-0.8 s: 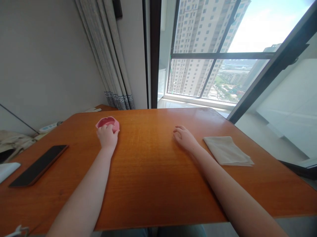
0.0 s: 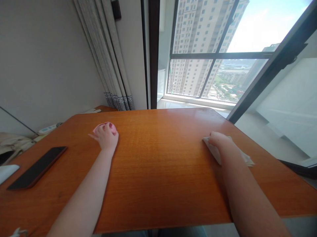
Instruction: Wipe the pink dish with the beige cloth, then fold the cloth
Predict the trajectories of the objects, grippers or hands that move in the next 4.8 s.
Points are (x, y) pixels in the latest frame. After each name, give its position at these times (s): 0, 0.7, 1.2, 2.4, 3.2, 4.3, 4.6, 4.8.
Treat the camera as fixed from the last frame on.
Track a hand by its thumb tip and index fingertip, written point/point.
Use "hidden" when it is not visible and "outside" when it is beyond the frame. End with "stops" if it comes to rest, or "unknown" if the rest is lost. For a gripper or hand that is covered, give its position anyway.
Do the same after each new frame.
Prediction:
beige cloth: (189, 145) (153, 140) (96, 153) (89, 157) stops
left hand: (115, 131)/(111, 126) (168, 161)/(171, 149) (108, 164)/(106, 154) (161, 140)/(160, 143) (161, 140)/(160, 144) (145, 127)/(144, 126) unknown

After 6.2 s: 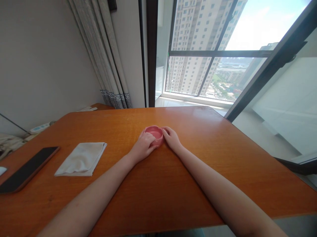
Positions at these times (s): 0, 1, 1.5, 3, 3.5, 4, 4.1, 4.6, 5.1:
pink dish: (154, 135) (153, 137) hidden (145, 131) (143, 129) (144, 130) (146, 130) stops
beige cloth: (82, 159) (127, 142) (154, 133) (154, 139) (153, 139) (153, 139) (156, 139) (156, 141) (157, 138)
right hand: (161, 129)/(159, 130) (167, 126)/(165, 123) (166, 123)/(154, 126) (155, 139)/(154, 140) (155, 141)/(151, 140) (155, 141)/(151, 140) (157, 139)/(153, 139) (157, 140)/(152, 139) (159, 139)/(155, 138)

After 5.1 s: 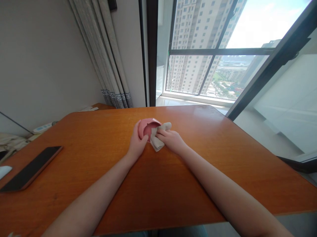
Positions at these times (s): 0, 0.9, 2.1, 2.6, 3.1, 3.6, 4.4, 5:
beige cloth: (159, 137) (158, 136) (156, 138) (156, 139) (156, 138) (156, 138) (152, 140) (156, 138)
left hand: (146, 134)/(140, 122) (149, 134)/(144, 128) (148, 134)/(140, 126) (148, 134)/(141, 126) (146, 133)/(135, 124) (146, 132)/(140, 124) stops
right hand: (160, 138)/(157, 137) (160, 137)/(156, 136) (158, 139)/(155, 139) (157, 140)/(154, 139) (156, 140)/(152, 139) (158, 139)/(154, 136) (152, 141)/(153, 144) (155, 139)/(154, 140)

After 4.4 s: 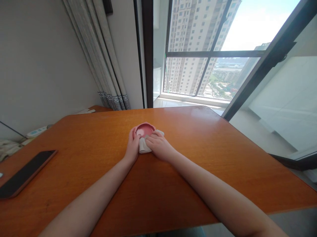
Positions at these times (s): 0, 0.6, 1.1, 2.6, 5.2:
beige cloth: (148, 142) (152, 140) (152, 140) (144, 143) (153, 137)
right hand: (147, 143)/(149, 145) (151, 141)/(150, 141) (150, 142)/(151, 142) (146, 148)/(141, 139) (154, 139)/(150, 139)

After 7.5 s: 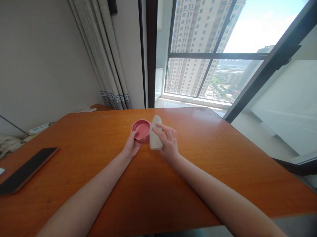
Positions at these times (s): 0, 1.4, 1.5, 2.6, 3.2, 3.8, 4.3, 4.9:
pink dish: hidden (153, 131) (154, 133) (152, 134) (153, 133) (153, 134) (145, 131) (146, 135)
beige cloth: (156, 134) (161, 139) (165, 136) (164, 134) (164, 131) (164, 131) (158, 140) (161, 137)
right hand: (156, 141)/(151, 130) (158, 134)/(164, 126) (161, 130)/(164, 123) (160, 132)/(162, 123) (162, 131)/(163, 123) (161, 130)/(161, 122) (155, 134)/(157, 127) (158, 131)/(156, 129)

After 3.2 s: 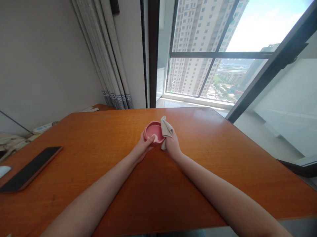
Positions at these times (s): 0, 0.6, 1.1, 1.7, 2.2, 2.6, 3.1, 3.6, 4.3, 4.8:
pink dish: (155, 133) (155, 134) (148, 131) (148, 135) (151, 136) (151, 134) (151, 135) (146, 133) (146, 132) (189, 124)
beige cloth: (166, 131) (166, 131) (160, 140) (163, 137) (164, 134) (163, 136) (164, 136) (158, 143) (149, 156) (149, 156)
left hand: (154, 135)/(150, 130) (150, 133)/(151, 129) (145, 131)/(147, 128) (141, 131)/(144, 129) (145, 132)/(146, 130) (144, 131)/(145, 128) (144, 131)/(144, 130) (138, 130)/(139, 127) (138, 130)/(139, 128) (158, 142)/(158, 140)
right hand: (164, 130)/(165, 123) (163, 130)/(163, 122) (157, 134)/(159, 127) (161, 130)/(158, 129) (163, 129)/(161, 126) (161, 130)/(159, 126) (162, 130)/(159, 126) (158, 133)/(154, 131) (156, 135)/(159, 125) (202, 121)/(198, 119)

